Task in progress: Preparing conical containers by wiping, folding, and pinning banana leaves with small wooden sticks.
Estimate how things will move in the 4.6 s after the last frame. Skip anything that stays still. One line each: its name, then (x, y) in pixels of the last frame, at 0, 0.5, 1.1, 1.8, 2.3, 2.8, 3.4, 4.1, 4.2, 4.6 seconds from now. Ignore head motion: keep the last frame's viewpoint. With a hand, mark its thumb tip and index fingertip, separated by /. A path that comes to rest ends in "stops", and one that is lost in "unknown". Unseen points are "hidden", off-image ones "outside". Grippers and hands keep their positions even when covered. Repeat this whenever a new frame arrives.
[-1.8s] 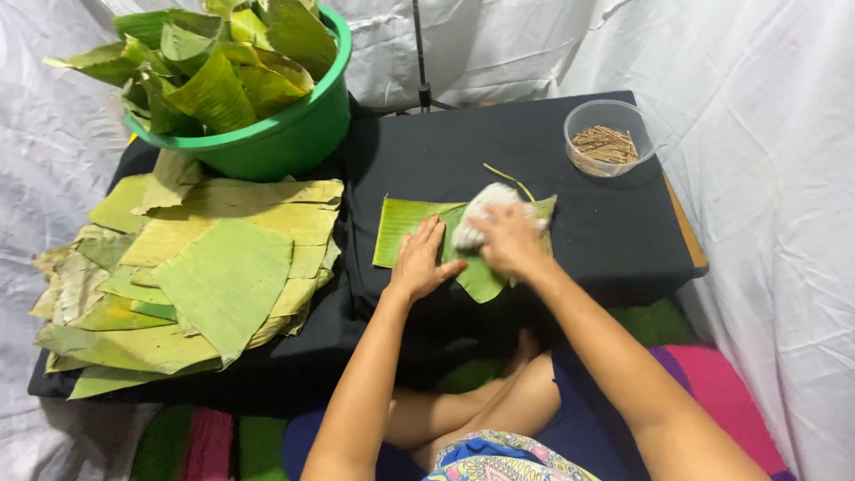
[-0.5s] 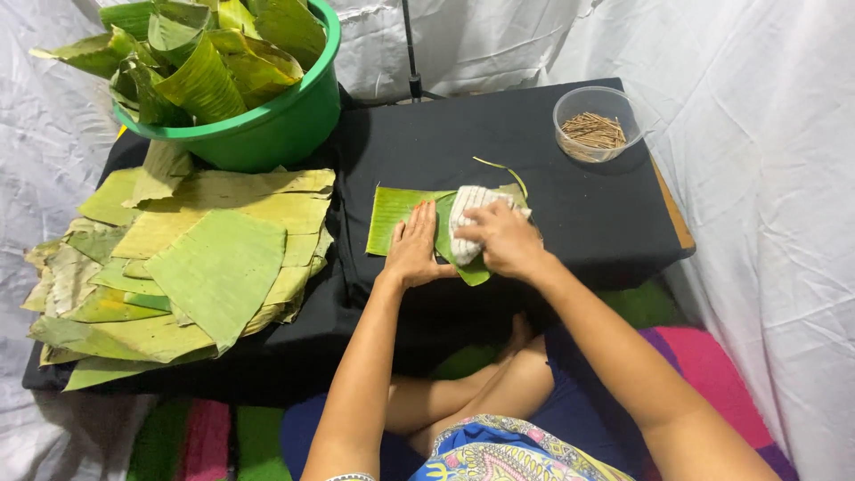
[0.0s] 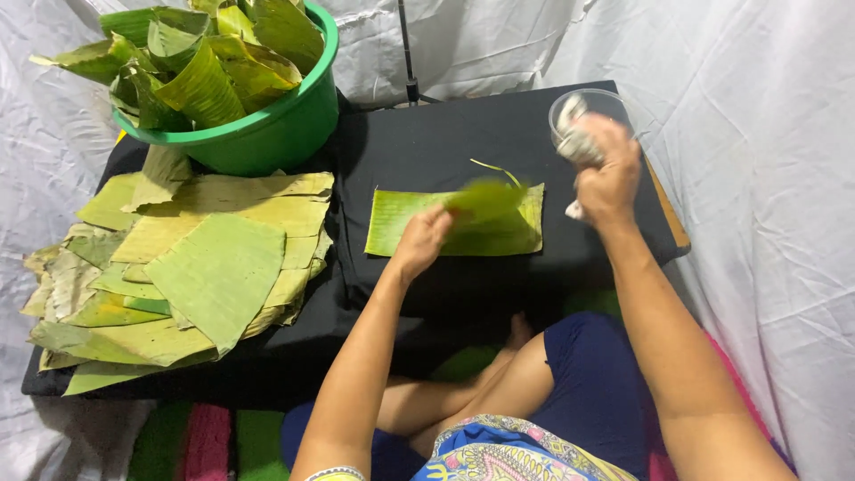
white checkered cloth: (576, 144) (444, 212) (549, 183) (549, 183) (540, 188) (532, 207) (452, 208) (446, 188) (420, 208) (410, 203)
short angular banana leaf piece: (484, 202) (450, 215) (451, 178) (445, 199) (455, 215) (459, 229) stops
left hand: (449, 219)/(458, 208) (414, 221)/(414, 204) (429, 196)/(434, 166) (423, 207)/(423, 177) (434, 235)/(434, 225) (439, 249)/(439, 227) (435, 251)/(425, 221) (442, 243)/(436, 222) (415, 238)/(421, 232) (448, 233)/(435, 198)
right hand: (587, 159)/(574, 131) (462, 236)/(431, 216) (484, 214)/(482, 180) (495, 187)/(500, 180) (506, 199)/(514, 178) (523, 187)/(521, 166) (469, 235)/(439, 217) (445, 213)/(443, 175) (448, 206)/(445, 175) (460, 228)/(467, 204)

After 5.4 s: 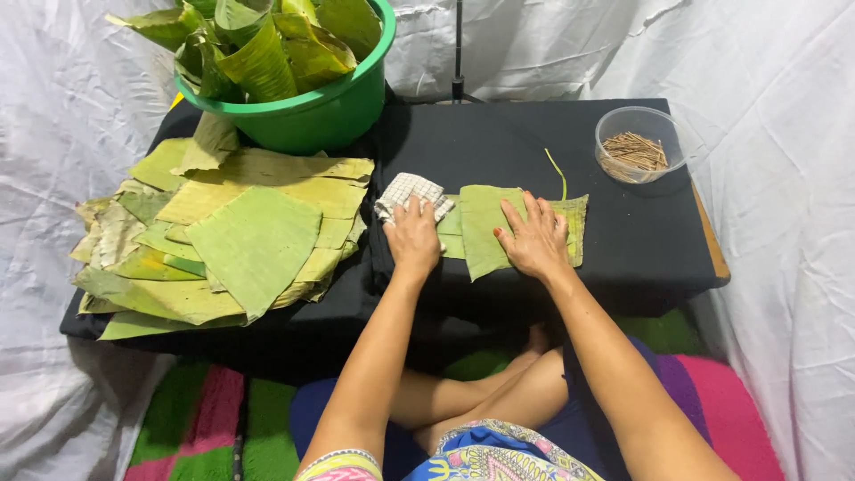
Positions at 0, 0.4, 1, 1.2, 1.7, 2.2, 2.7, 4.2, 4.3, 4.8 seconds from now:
white checkered cloth: (412, 198) (417, 200) (404, 199) (404, 198) (462, 176) (438, 179) (446, 184) (528, 131) (534, 114) (544, 140)
long rectangular banana leaf: (494, 228) (494, 228) (484, 223) (500, 209) (501, 209) (513, 218) (511, 221) (517, 225) (517, 225) (533, 220)
short angular banana leaf piece: (500, 230) (500, 230) (515, 216) (513, 220) (517, 245) (545, 231) stops
left hand: (427, 218)/(429, 207) (431, 225)/(434, 213) (418, 225)/(419, 199) (412, 221)/(413, 194) (457, 199)/(478, 176) (442, 204)/(450, 190) (443, 209)/(459, 199) (471, 259)/(473, 222) (471, 261)/(474, 224) (455, 234)/(465, 214)
right hand: (497, 229)/(506, 205) (499, 228)/(519, 186) (535, 220)/(543, 183) (541, 191)/(541, 173) (546, 238)/(536, 237) (563, 248)/(558, 249) (557, 264)/(543, 247) (556, 150)/(550, 142) (567, 124)/(563, 115) (594, 193)/(590, 187)

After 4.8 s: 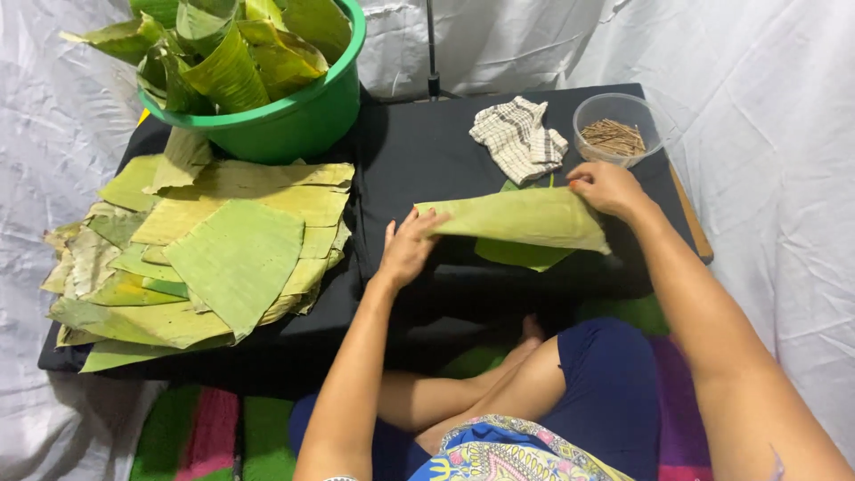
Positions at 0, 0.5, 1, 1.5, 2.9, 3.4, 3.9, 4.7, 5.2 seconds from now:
long rectangular banana leaf: (514, 218) (462, 197) (482, 215) (481, 227) (465, 270) (461, 258) (467, 258) stops
short angular banana leaf piece: (525, 244) (533, 240) (574, 158) (515, 230) (502, 226) (512, 209) (499, 188) stops
left hand: (439, 237)/(447, 216) (412, 235)/(433, 209) (428, 266)/(443, 250) (430, 244)/(432, 228) (454, 241)/(452, 238) (442, 231)/(451, 220) (458, 217)/(463, 202) (463, 220)/(466, 181) (449, 203)/(469, 184)
right hand: (573, 186)/(569, 181) (553, 231)/(565, 211) (623, 153)/(600, 133) (548, 217)/(534, 211) (536, 231)/(550, 224) (535, 208)/(536, 192) (518, 192)/(539, 168) (503, 202)/(494, 183) (498, 179)/(493, 185)

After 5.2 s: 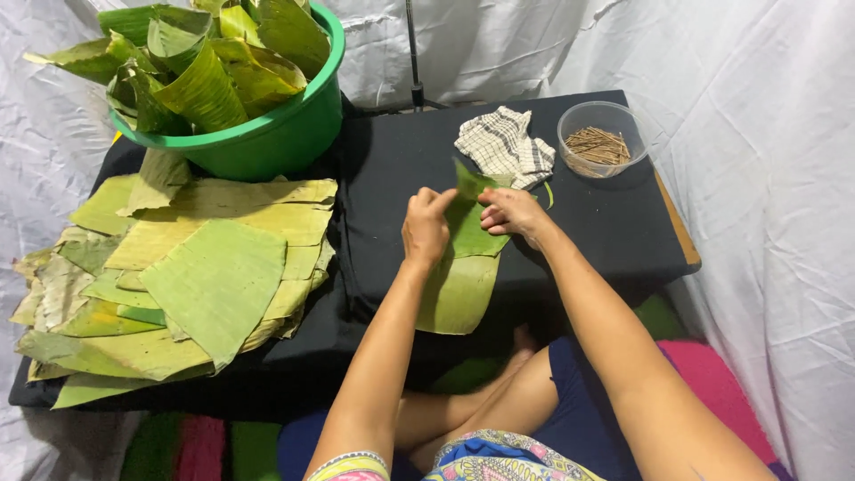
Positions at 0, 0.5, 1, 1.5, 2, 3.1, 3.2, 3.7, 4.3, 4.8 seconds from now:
long rectangular banana leaf: (462, 271) (468, 269) (464, 267) (456, 260) (460, 260) (473, 206) (482, 218) (469, 224) (487, 225) (465, 201)
short angular banana leaf piece: (476, 214) (489, 216) (479, 222) (468, 222) (474, 220) (490, 196) (500, 196) (472, 178) (511, 196) (483, 175)
left hand: (436, 215)/(456, 196) (466, 221)/(479, 220) (440, 226)/(453, 212) (423, 232)/(433, 214) (448, 236)/(422, 204) (460, 219)/(450, 175) (502, 260)/(485, 196) (485, 282)/(474, 246) (492, 284)/(482, 244) (484, 241)/(448, 204)
right hand: (486, 190)/(481, 195) (487, 204)/(493, 204) (482, 214)/(482, 205) (487, 211)/(485, 198) (483, 215)/(484, 204) (499, 228)/(517, 228) (500, 229)/(512, 232) (483, 203)/(477, 185) (495, 222)/(486, 207) (540, 145)/(518, 144)

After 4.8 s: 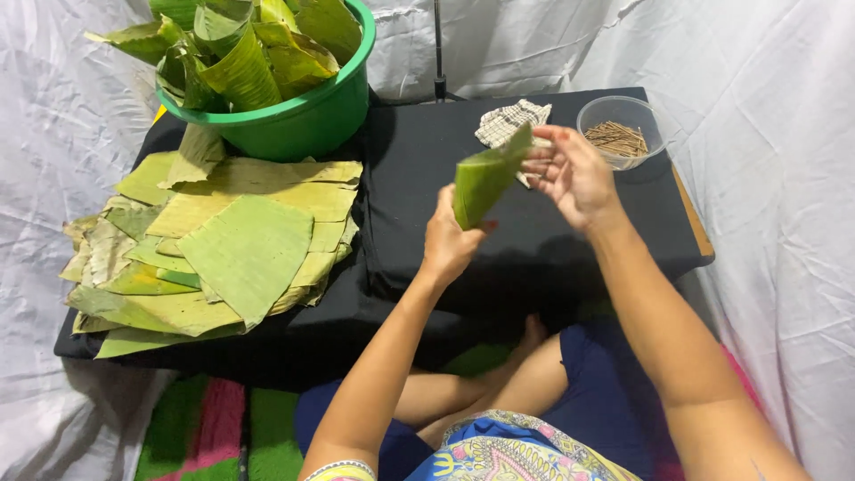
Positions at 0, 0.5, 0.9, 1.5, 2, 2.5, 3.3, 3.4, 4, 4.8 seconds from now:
long rectangular banana leaf: (484, 183) (495, 186) (486, 205) (452, 202) (464, 199) (492, 187) (587, 108) (584, 106) (566, 110) (560, 119)
short angular banana leaf piece: (502, 158) (501, 144) (470, 160) (412, 182) (426, 175) (474, 168) (553, 79) (546, 79) (524, 89) (516, 101)
left hand: (501, 222)/(467, 186) (500, 254)/(476, 188) (487, 198)/(484, 201) (437, 187)/(437, 194) (464, 202)/(462, 194) (498, 205)/(505, 196) (583, 114)/(586, 99) (577, 107)/(581, 92) (550, 109)/(539, 68) (551, 118)/(549, 87)
right hand: (561, 129)/(538, 129) (482, 178)/(490, 158) (468, 218)/(474, 175) (492, 225)/(495, 185) (512, 207)/(502, 194) (524, 229)/(521, 207) (632, 135)/(630, 123) (630, 125)/(626, 113) (604, 158)/(602, 151) (614, 120)/(617, 117)

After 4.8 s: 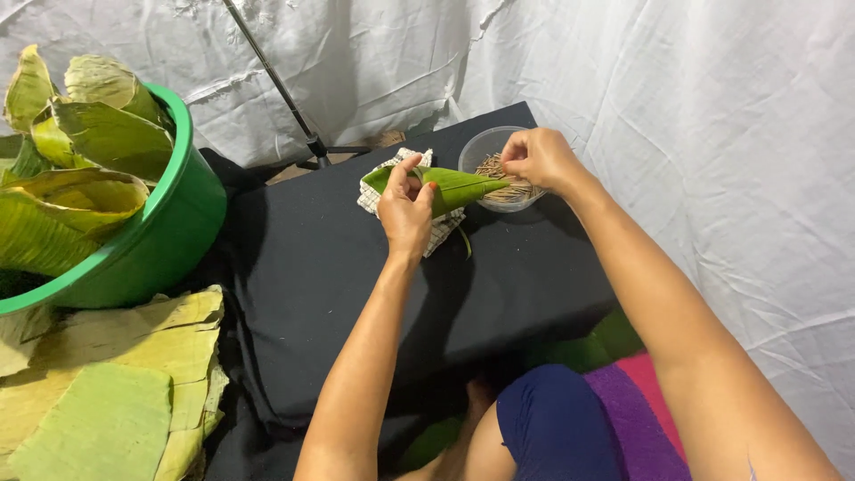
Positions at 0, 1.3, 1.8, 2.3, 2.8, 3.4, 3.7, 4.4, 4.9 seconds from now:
long rectangular banana leaf: (442, 188) (426, 223) (400, 266) (368, 288) (380, 314) (364, 328) (370, 335) (346, 342) (375, 343)
short angular banana leaf piece: (387, 179) (371, 240) (331, 274) (299, 296) (357, 275) (377, 310) (382, 305) (347, 298) (397, 301)
small wooden stick: (504, 168) (445, 231) (399, 284) (376, 295) hidden hidden hidden hidden hidden
left hand: (433, 188)/(420, 157) (440, 229)/(432, 211) (379, 277)/(371, 257) (357, 304)/(351, 281) (377, 355)/(347, 306) (377, 362)/(300, 311) (396, 385)/(346, 305) (394, 406)/(374, 359) (360, 400)/(368, 352)
right hand: (504, 173)/(506, 168) (451, 234)/(449, 231) (407, 287)/(405, 282) (386, 298)/(387, 293) (373, 356)/(375, 325) (401, 344)/(376, 270) (383, 318)/(383, 288) (325, 407)/(321, 376) (392, 304)/(399, 272)

